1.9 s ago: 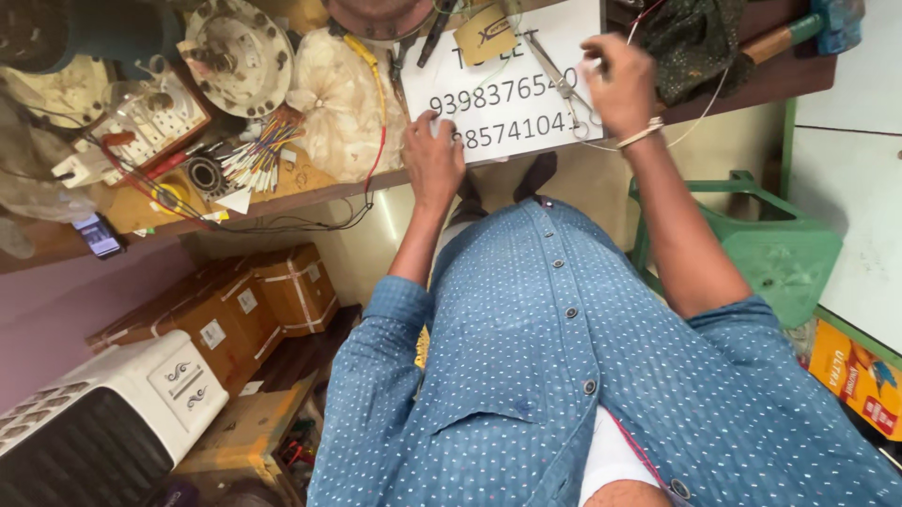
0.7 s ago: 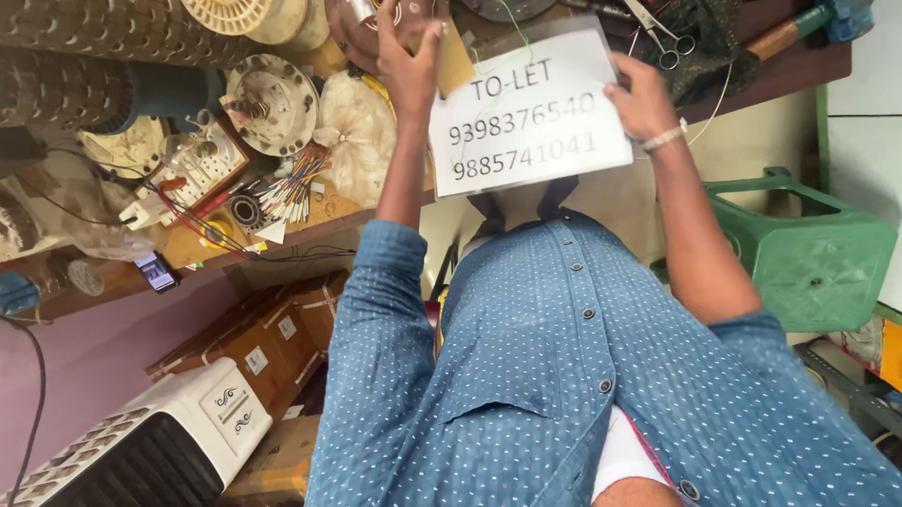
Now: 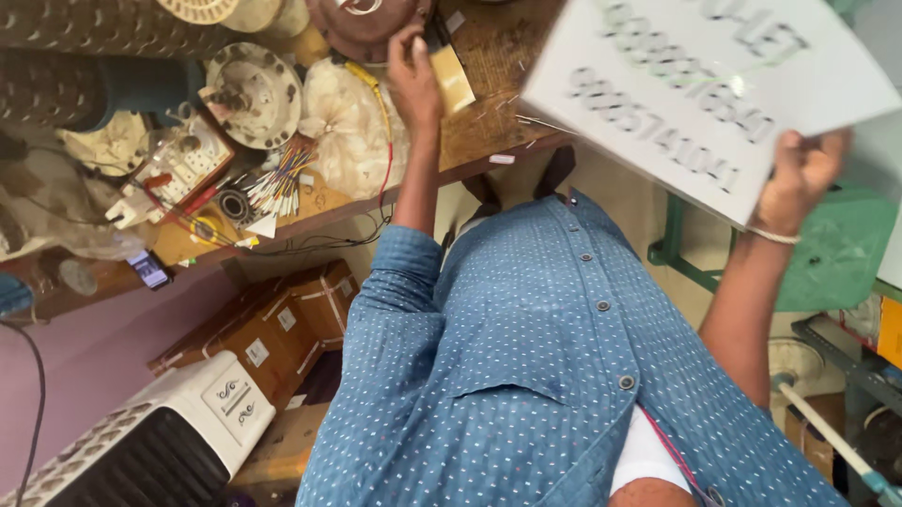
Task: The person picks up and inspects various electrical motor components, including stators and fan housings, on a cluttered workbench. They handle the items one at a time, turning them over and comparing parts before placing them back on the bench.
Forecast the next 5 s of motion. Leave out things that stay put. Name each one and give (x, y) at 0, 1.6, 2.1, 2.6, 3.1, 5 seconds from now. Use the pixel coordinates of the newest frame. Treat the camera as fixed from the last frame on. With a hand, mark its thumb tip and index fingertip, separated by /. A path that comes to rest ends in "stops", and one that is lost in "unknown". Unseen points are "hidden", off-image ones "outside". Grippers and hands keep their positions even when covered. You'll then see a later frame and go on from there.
tan sandpaper piece: (451, 80) (532, 98) stops
right hand: (786, 129)/(819, 101) (604, 144)/(597, 136) (587, 139)/(583, 136) (610, 190)/(604, 186) (550, 204)/(547, 207) outside

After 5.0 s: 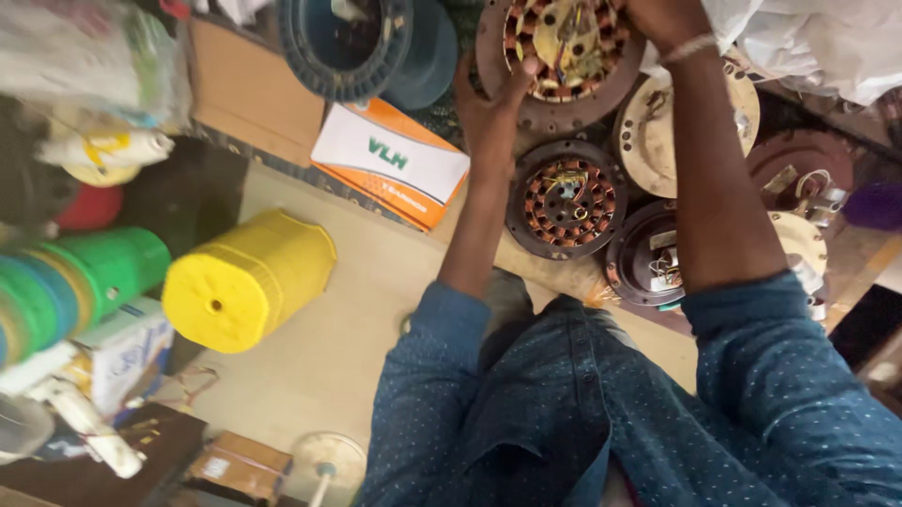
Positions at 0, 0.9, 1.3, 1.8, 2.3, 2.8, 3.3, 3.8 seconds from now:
pink fan housing with copper stator: (561, 45) outside outside outside outside outside outside outside
left hand: (528, 70)/(468, 47) outside outside outside outside outside outside outside
right hand: outside/(614, 7) outside outside outside outside outside outside outside

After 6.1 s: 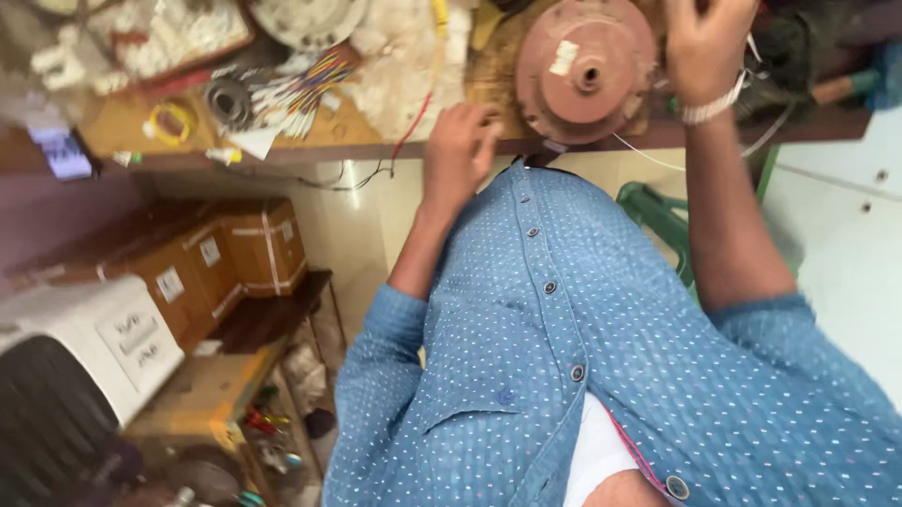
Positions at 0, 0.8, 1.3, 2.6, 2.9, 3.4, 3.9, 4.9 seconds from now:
pink fan housing with copper stator: (586, 70) (645, 13) (665, 56) (666, 69) (653, 64) (653, 58) (651, 27) (650, 23)
thin white wire: (754, 145) (694, 132) (706, 150) (725, 169) (737, 174) (752, 179) (741, 86) (741, 86)
left hand: (496, 129)/(491, 106) (555, 110)/(564, 23) (569, 126)/(598, 31) (576, 140)/(598, 56) (576, 133)/(604, 52) (587, 130)/(589, 40) (573, 97)/(549, 12) (572, 85)/(540, 5)
right hand: outside/(664, 15) (737, 114)/(726, 115) (808, 71)/(826, 62) (679, 116)/(670, 110) (695, 135)/(688, 128) (710, 159)/(700, 156) (736, 140)/(740, 134) unknown

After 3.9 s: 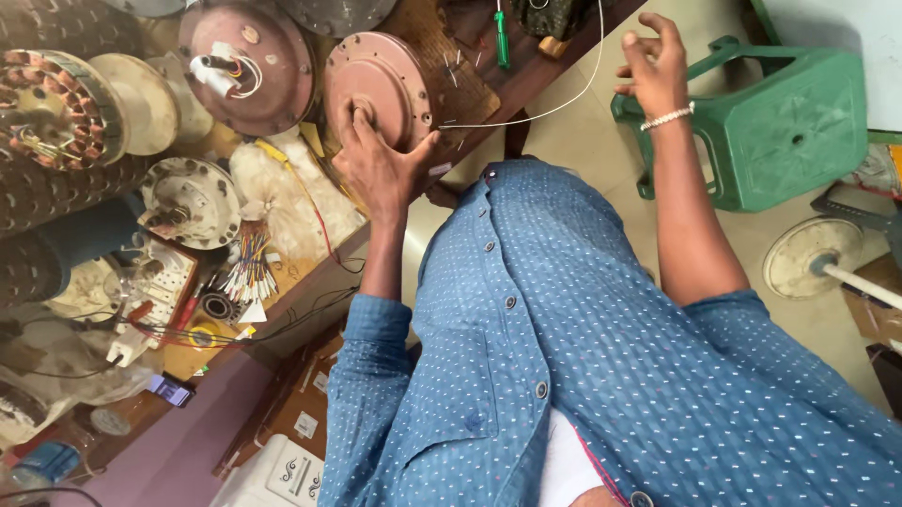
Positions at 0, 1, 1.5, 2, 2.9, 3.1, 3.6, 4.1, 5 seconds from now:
pink fan housing with copper stator: (378, 96) (369, 95) (400, 116) (395, 121) hidden hidden hidden hidden hidden
blue-headed hammer with wooden handle: hidden hidden hidden (622, 91) (603, 105) (593, 115) (556, 153) stops
grey-rimmed fan cover with bearing: hidden hidden hidden hidden (337, 291) (365, 305) (385, 314) (359, 382) (328, 403)
left hand: (434, 138)/(359, 106) (421, 133)/(348, 107) (449, 161)/(379, 128) (447, 154)/(376, 126) (341, 290)/(351, 226) (371, 304)/(388, 237) (401, 270)/(428, 205) (441, 275)/(406, 245) (436, 265)/(396, 251)

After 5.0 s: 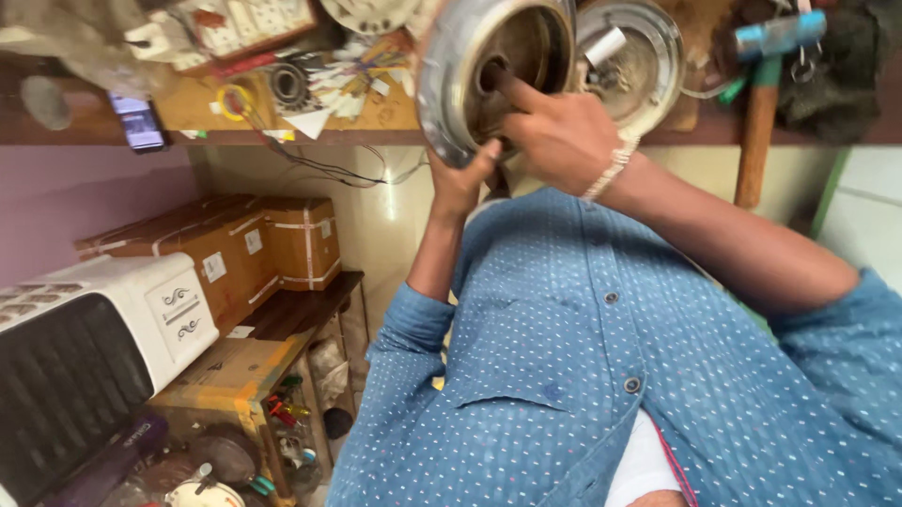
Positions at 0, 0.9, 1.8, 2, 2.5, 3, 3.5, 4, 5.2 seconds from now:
grey-rimmed fan cover with bearing: (493, 73) (505, 19) (499, 39) stops
left hand: (495, 144)/(462, 104) (434, 84)/(409, 64) (387, 107)/(385, 100) (399, 140)/(396, 138) (394, 89)/(433, 55) (496, 67)/(539, 27) (522, 68)/(564, 40) (526, 66)/(577, 39) (530, 71)/(582, 41)
right hand: (522, 135)/(514, 132) (807, 43)/outside outside outside outside (703, 61)/(664, 38) (714, 59)/(663, 42) (732, 48)/(678, 25) (736, 59)/(677, 31)

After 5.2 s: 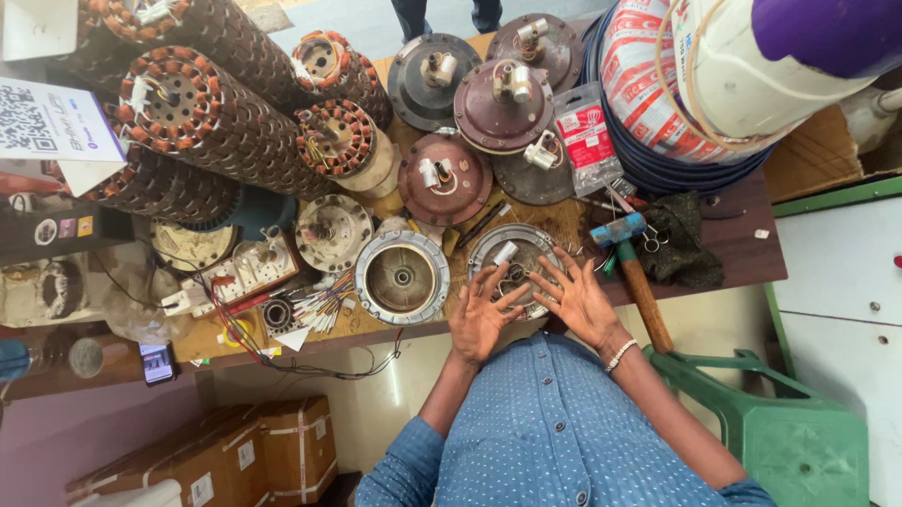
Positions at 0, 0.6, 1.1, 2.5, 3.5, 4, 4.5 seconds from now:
white cylindrical capacitor with leads: (505, 253) (505, 253) (497, 283) (551, 268) stops
left hand: (463, 289)/(492, 268) (475, 306)/(481, 306) (502, 331)/(491, 308) (489, 274)/(498, 267) (472, 306)/(485, 304) (492, 321)/(485, 311) (489, 323)/(487, 312)
right hand: (593, 261)/(556, 251) (543, 290)/(533, 284) (529, 290)/(514, 277) (609, 264)/(593, 256) (583, 287)/(573, 285) (549, 295)/(540, 292) (521, 316)/(516, 300)

